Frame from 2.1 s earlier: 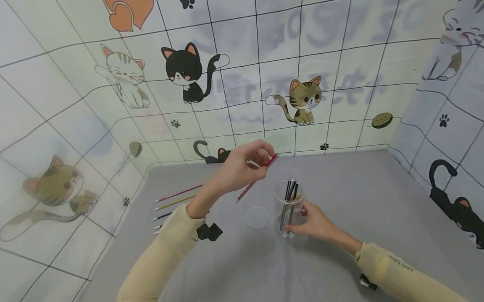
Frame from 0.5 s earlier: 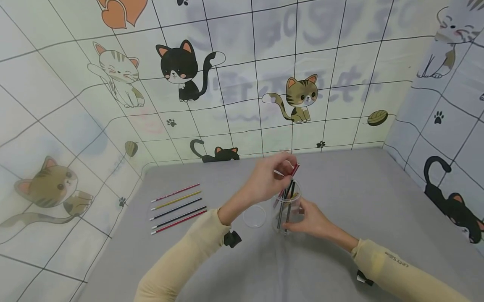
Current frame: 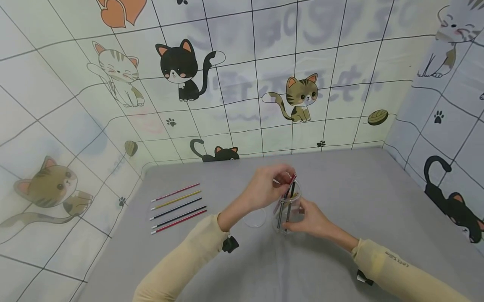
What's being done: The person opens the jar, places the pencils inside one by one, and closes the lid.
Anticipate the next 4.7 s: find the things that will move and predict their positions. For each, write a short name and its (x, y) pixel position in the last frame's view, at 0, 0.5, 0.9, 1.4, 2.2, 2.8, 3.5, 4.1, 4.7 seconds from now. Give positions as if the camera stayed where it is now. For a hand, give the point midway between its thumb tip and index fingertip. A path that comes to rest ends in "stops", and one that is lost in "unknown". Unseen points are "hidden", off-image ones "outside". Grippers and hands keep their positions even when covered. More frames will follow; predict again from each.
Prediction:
red patterned pencil: (284, 195) (283, 206) stops
left hand: (295, 181) (268, 176) (234, 188) (214, 202) (205, 207) (198, 210) (196, 213) stops

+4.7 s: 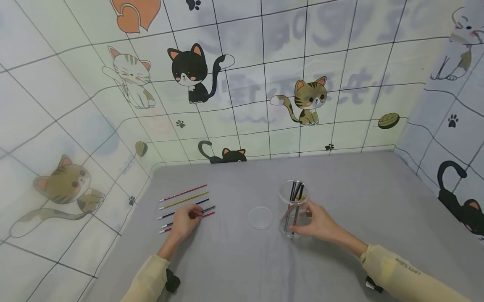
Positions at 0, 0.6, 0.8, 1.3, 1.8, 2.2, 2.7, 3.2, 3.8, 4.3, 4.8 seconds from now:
red pencil: (188, 222) (193, 215) (196, 213) (208, 210) (219, 194) (224, 192) (231, 188) (248, 180) (275, 163) (286, 158) (290, 160)
left hand: (204, 215) (208, 206) (211, 202) (219, 196) (228, 179) (232, 176) (240, 172) (255, 164) (282, 147) (292, 142) (295, 143)

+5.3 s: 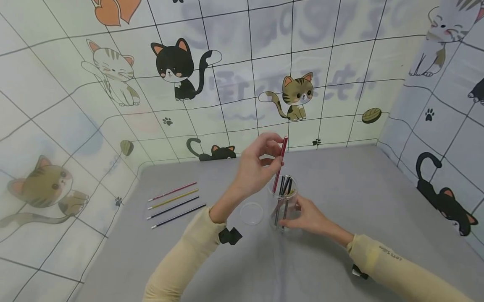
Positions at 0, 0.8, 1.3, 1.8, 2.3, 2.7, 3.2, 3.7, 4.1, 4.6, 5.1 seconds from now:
red pencil: (280, 166) (273, 184) (271, 186) (273, 204) stops
left hand: (285, 151) (276, 167) (273, 168) (258, 167) (218, 185) (207, 192) (197, 198) (190, 202) (188, 204) (190, 205) (191, 209)

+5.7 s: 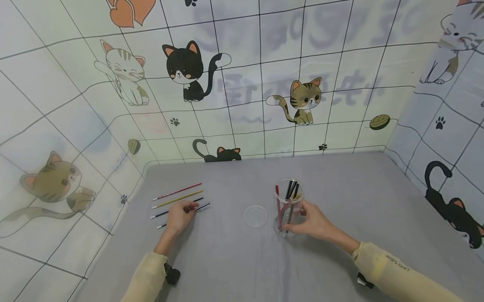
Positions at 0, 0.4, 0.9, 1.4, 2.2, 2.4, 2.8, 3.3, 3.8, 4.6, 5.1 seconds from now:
black pencil: (185, 216) (191, 211) (213, 196) (241, 181) (285, 165) (294, 165) (295, 173) (290, 181) (286, 192) (287, 204) (287, 204)
left hand: (198, 209) (203, 203) (226, 188) (253, 174) (296, 157) (306, 157) (307, 161) (301, 171) (294, 181) (247, 194) (224, 198)

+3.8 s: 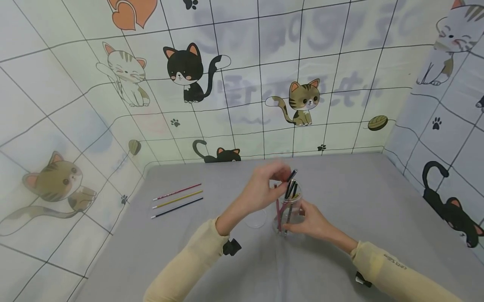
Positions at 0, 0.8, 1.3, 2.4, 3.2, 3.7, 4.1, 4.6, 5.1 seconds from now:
black pencil: (284, 191) (285, 203) stops
left hand: (292, 180) (246, 193) (224, 198) (197, 202) (188, 199) (188, 197) (189, 198) stops

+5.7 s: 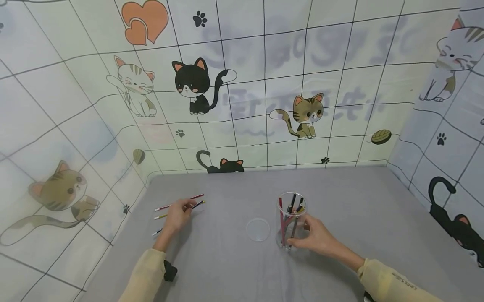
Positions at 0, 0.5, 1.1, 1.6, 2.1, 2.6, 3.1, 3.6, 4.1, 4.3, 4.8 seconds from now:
dark blue pencil: (179, 218) (199, 207) (232, 194) (257, 176) (273, 167) (281, 164) (288, 176) (285, 184) (283, 197) (284, 200) (290, 217)
left hand: (195, 208) (214, 197) (245, 180) (264, 161) (279, 151) (281, 147) (284, 158) (281, 167) (281, 178) stops

